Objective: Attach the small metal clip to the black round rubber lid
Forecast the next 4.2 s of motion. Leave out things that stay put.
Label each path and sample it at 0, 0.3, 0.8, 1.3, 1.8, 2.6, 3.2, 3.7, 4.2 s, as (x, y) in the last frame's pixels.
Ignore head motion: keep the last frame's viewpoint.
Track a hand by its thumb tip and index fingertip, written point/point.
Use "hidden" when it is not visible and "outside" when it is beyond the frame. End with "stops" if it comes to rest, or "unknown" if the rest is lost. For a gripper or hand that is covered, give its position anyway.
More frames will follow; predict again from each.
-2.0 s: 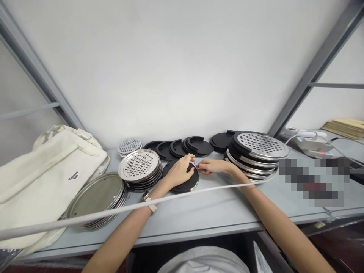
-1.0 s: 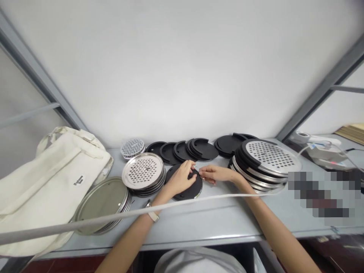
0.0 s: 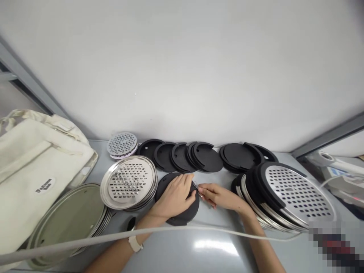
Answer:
left hand: (193, 191)/(197, 178) (194, 192)/(198, 186) (194, 192)/(201, 186) (195, 192)/(201, 188) (195, 191)/(203, 186) (195, 191)/(202, 185) (195, 190)/(201, 187) (194, 190)/(201, 186) (193, 191)/(202, 183)
right hand: (197, 188)/(204, 199) (198, 189)/(205, 199) (197, 193)/(206, 201) (197, 192)/(206, 201) (197, 191)/(205, 201) (198, 189)/(206, 200) (200, 188)/(201, 198) (199, 189)/(196, 191) (199, 189)/(197, 192)

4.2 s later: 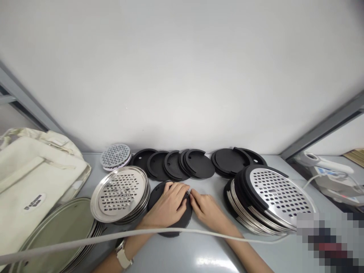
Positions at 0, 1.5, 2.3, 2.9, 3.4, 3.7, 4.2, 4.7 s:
black round rubber lid: (170, 208) (174, 219) (174, 219) (168, 220) stops
small metal clip: (189, 193) (187, 195) (187, 196) (188, 203) (188, 210) (194, 208) stops
left hand: (185, 199)/(193, 190) (184, 206)/(184, 205) (184, 206)/(185, 203) (181, 212)/(179, 210) stops

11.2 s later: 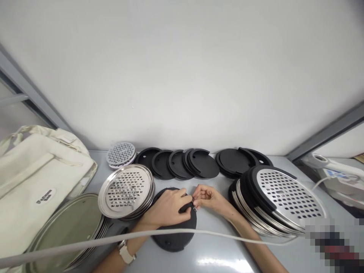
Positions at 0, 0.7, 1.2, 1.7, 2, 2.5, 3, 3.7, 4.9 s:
small metal clip: (195, 206) (194, 204) (195, 206) (196, 211) (196, 212) (196, 209) (195, 208) (196, 211) (197, 215)

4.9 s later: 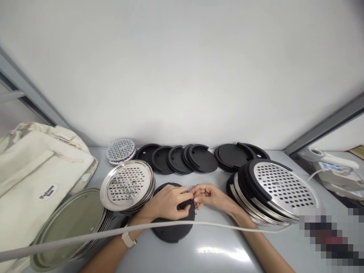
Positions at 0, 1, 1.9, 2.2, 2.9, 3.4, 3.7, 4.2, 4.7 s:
black round rubber lid: (173, 212) (172, 212) (172, 212) (173, 212) (175, 210) (183, 210) stops
small metal clip: (196, 207) (197, 207) (195, 204) (195, 204) (195, 195) (197, 182) (192, 182) stops
left hand: (188, 204)/(189, 202) (189, 205)/(190, 202) (188, 206)/(183, 204) (189, 207)/(185, 205) (190, 199)/(186, 199) (192, 189)/(188, 191) (191, 195)/(185, 194) (192, 193)/(191, 178) (192, 193)/(194, 184)
right hand: (195, 200)/(190, 195) (197, 205)/(191, 196) (196, 205)/(194, 196) (196, 205)/(194, 197) (195, 193)/(193, 189) (197, 180)/(194, 181) (193, 179)/(194, 179) (191, 180)/(192, 183) (193, 180)/(194, 185)

